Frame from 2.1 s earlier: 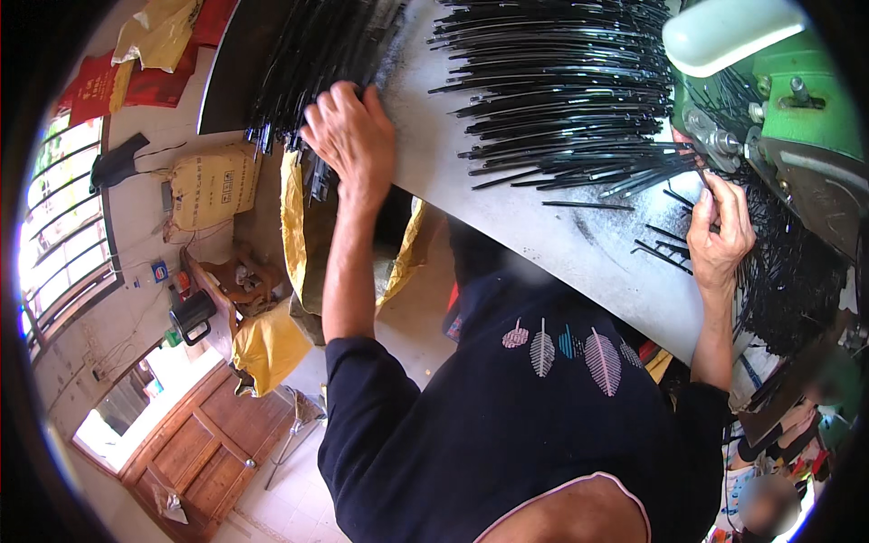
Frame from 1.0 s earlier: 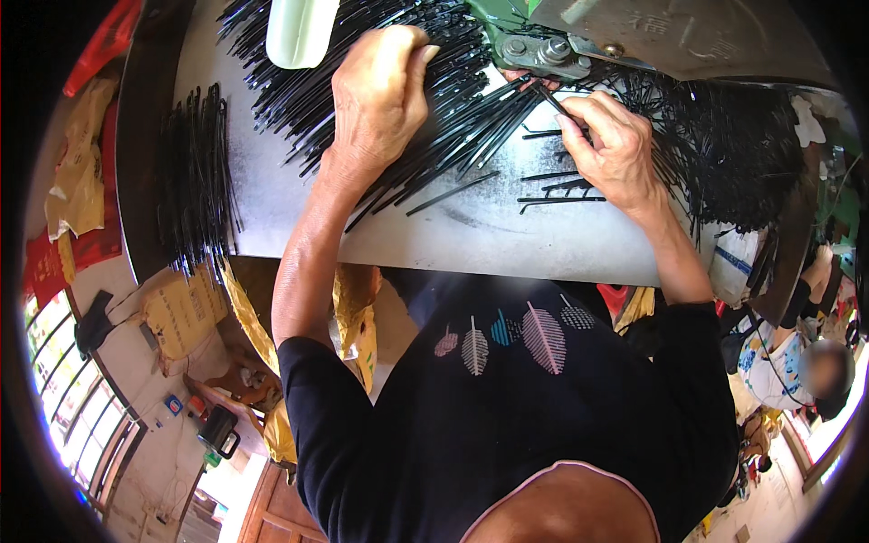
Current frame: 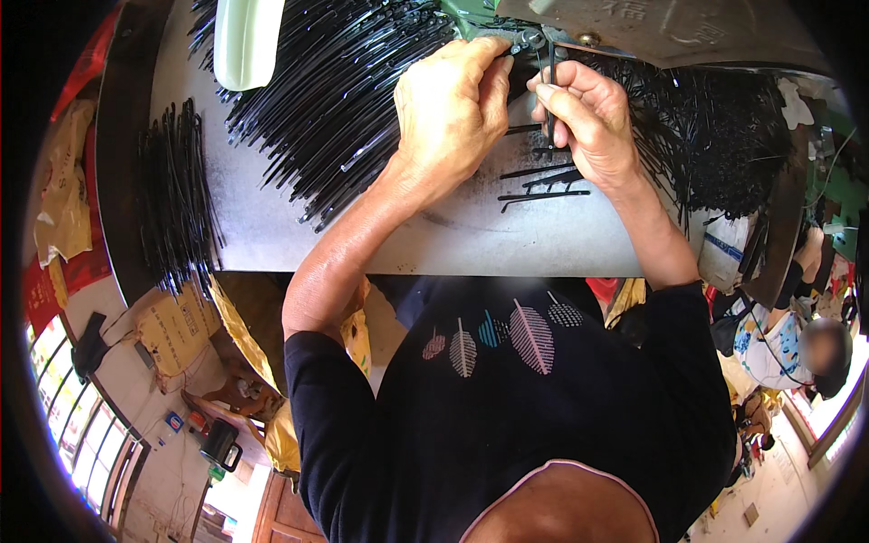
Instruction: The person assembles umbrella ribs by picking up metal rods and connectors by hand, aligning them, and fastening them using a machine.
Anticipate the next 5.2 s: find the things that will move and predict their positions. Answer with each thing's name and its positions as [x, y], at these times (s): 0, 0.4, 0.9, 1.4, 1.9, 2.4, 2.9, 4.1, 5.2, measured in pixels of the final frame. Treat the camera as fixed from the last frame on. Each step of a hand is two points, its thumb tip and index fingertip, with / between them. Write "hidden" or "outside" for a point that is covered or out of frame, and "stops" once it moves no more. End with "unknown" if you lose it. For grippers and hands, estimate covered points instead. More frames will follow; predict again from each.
short black metal strut: [550, 92] [560, 93] [563, 97] [523, 99] [510, 90] [589, 54] [582, 59] [575, 69] [559, 104]
long black folding umbrella rib: hidden [520, 54] [532, 58] [482, 85] [471, 99] [500, 33] [501, 37] [488, 43] [464, 92]
left hand: [503, 65]/[504, 46] [519, 56]/[520, 41] [502, 73]/[514, 33] [467, 116]/[474, 93] [458, 111]/[454, 137] [443, 42]/[455, 37] [451, 31]/[468, 32] [443, 40]/[459, 40] [451, 100]/[474, 81]
right hand: [543, 90]/[530, 86] [553, 80]/[541, 80] [555, 81]/[545, 82] [556, 77]/[535, 82] [546, 69]/[507, 69] [634, 62]/[603, 47] [635, 70]/[600, 55] [630, 83]/[594, 56] [599, 116]/[576, 99]

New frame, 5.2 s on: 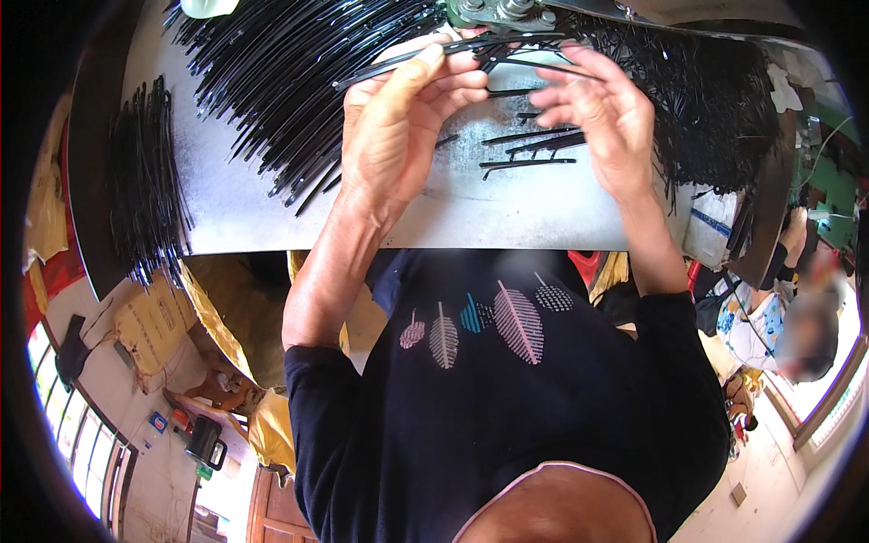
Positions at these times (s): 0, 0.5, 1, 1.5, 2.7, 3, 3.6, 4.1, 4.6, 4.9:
long black folding umbrella rib: [445, 50] [451, 83] [445, 80] [440, 58] [483, 79] [458, 66] [464, 67] [464, 68] [464, 76] [465, 68]
thin bent hooked wire: hidden [579, 78] [563, 65] hidden hidden hidden [505, 82] [506, 82] [498, 129] [477, 198]
left hand: [431, 56]/[455, 40] [421, 73]/[439, 57] [390, 78]/[416, 71] [374, 62]/[411, 56] [434, 71]/[457, 70] [397, 63]/[427, 62] [402, 68]/[433, 65] [408, 71]/[440, 65] [413, 73]/[442, 68] [396, 68]/[428, 63]
right hand: [589, 79]/[563, 63] [598, 96]/[600, 83] [574, 71]/[579, 65] [544, 80]/[552, 70] [473, 134]/[475, 132] [522, 120]/[529, 114] [510, 93]/[519, 87] [513, 91]/[518, 84] [510, 140]/[514, 133] [540, 146]/[546, 130]

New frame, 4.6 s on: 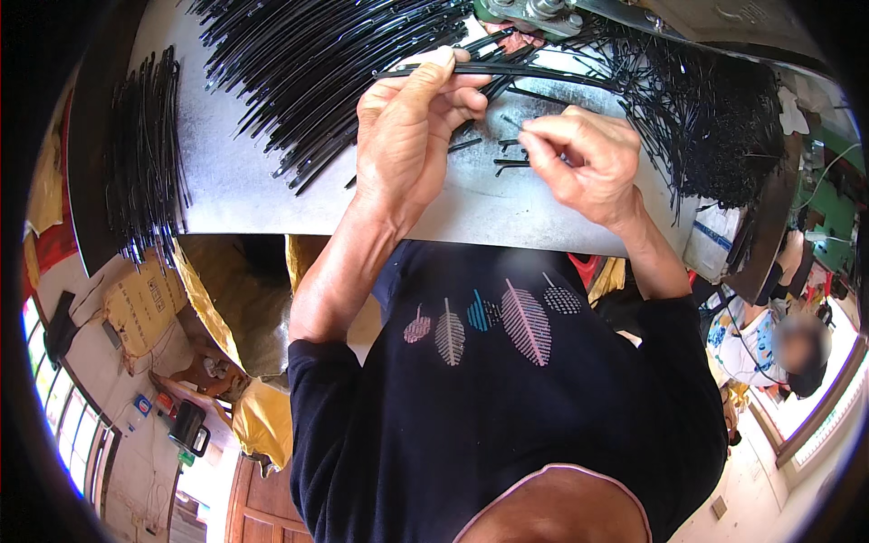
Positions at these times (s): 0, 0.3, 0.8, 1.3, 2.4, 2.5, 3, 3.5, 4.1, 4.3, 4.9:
short black metal strut: hidden hidden hidden hidden [584, 70] [582, 69] [602, 50] [610, 28] hidden hidden hidden
long black folding umbrella rib: [489, 68] [493, 60] [500, 63] [477, 37] [498, 33] [495, 33] [525, 10] outside outside [539, 10] [498, 122]
thin bent hooked wire: [516, 125] [488, 192] stops
left hand: [438, 59]/[467, 58] [423, 52]/[455, 51] [416, 49]/[455, 48] [396, 33]/[436, 27] [439, 27]/[466, 25] [436, 25]/[463, 23] outside outside outside outside [515, 42]/[521, 45]
right hand: [528, 137]/[534, 130] [557, 145]/[565, 130] [510, 109]/[498, 90] [487, 79]/[471, 58] [594, 69]/[585, 56] [593, 68]/[582, 55] [622, 53]/[605, 35] [631, 38]/[618, 29] [621, 40]/[597, 31] [669, 119]/[664, 104] [640, 89]/[645, 78]

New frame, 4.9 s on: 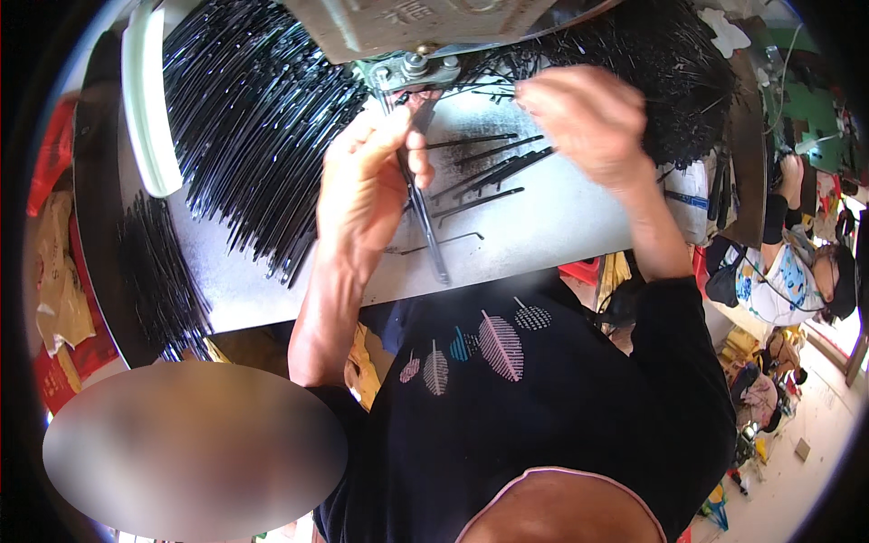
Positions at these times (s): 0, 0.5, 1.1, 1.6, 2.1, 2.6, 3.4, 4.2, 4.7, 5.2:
long black folding umbrella rib: [414, 190] [404, 164] [404, 180] [403, 175] [419, 166] [421, 160] [350, 201] hidden hidden hidden
thin black wire rod: [496, 87] [508, 176] [502, 179] [507, 176] [457, 178] [451, 182] hidden hidden hidden hidden
short black metal strut: [471, 141] [471, 141] [471, 141] [471, 141] [471, 141] [471, 141] [471, 141] [454, 152] [462, 139] [456, 128]
left hand: [401, 116]/[411, 113] [427, 100]/[431, 102] [425, 94]/[421, 69] [426, 83]/[425, 58] [436, 91]/[425, 63] [433, 69]/[417, 56] [353, 92]/[346, 91] [420, 172]/[400, 146] [403, 149]/[393, 151] [348, 111]/[346, 99]
right hand: [538, 98]/[535, 88] [442, 94]/[440, 96] [441, 82]/[433, 91] [453, 68]/[440, 81] [437, 135]/[449, 178] [429, 125]/[436, 173] [475, 133]/[471, 121] [470, 155]/[472, 145] [460, 160]/[459, 159] [440, 139]/[436, 128]

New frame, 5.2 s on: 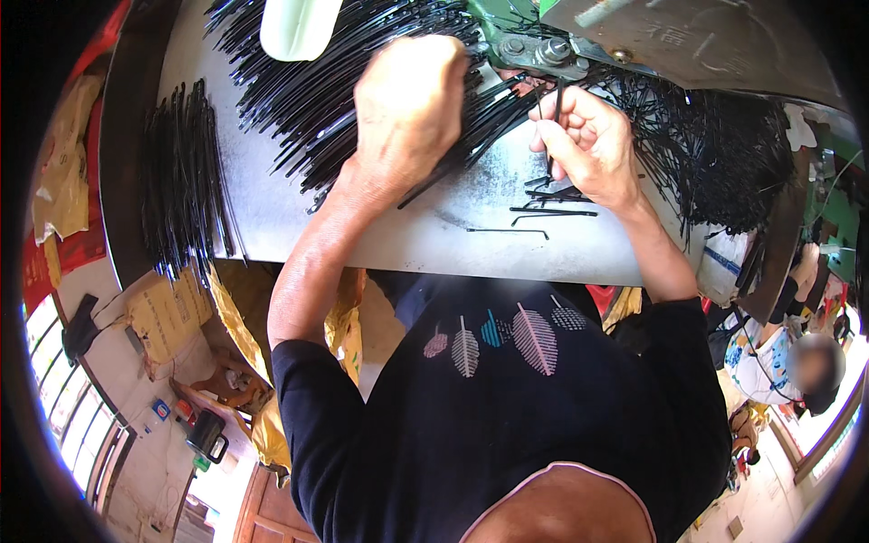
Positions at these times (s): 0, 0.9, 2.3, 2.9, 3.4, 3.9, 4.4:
short black metal strut: [554, 125] [576, 103] [608, 70] [611, 73] [607, 68] hidden hidden
long black folding umbrella rib: hidden [548, 58] [525, 30] [528, 36] [525, 35] [528, 38] [541, 47]
left hand: [456, 69]/[462, 57] [526, 67]/[545, 43] [486, 28]/[499, 29] [491, 27]/[507, 37] [484, 23]/[496, 35] [496, 20]/[502, 27] [470, 8]/[479, 19]
right hand: [539, 131]/[537, 119] [567, 90]/[558, 87] [655, 85]/[626, 61] [660, 87]/[627, 61] [655, 82]/[621, 59] [651, 76]/[614, 67] [683, 148]/[671, 139]

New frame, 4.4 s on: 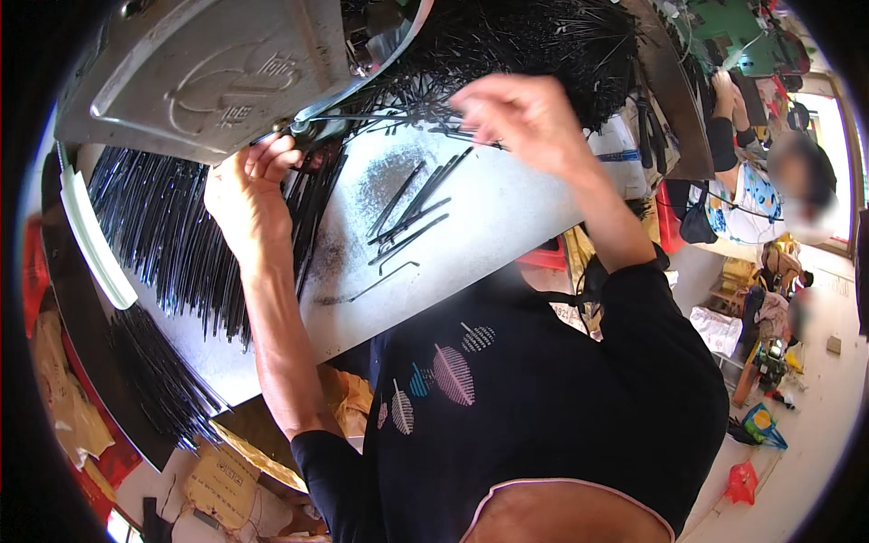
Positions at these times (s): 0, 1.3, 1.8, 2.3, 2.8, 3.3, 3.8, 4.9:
long black folding umbrella rib: [306, 122] [319, 234] [324, 235] [318, 228] [337, 220] [338, 209] [308, 230] hidden
thin black wire rod: hidden [395, 214] [396, 209] [398, 203] [368, 219] [369, 216] [339, 246] hidden
short black metal strut: [396, 198] [396, 198] [396, 198] [396, 198] [396, 198] [396, 198] [396, 198] [369, 186]
left hand: [235, 142]/[250, 141] [313, 161]/[299, 139] [312, 162]/[305, 138] [309, 148]/[305, 122] [323, 143]/[310, 132] [312, 127]/[300, 128] [300, 127]/[312, 130] [260, 214]/[253, 212]
right hand: [471, 100]/[460, 101] [326, 144]/[322, 142] [326, 139]/[323, 141] [334, 122]/[325, 128] [343, 181]/[358, 208] [336, 168]/[346, 197] [376, 170]/[377, 175] [372, 187]/[364, 181]

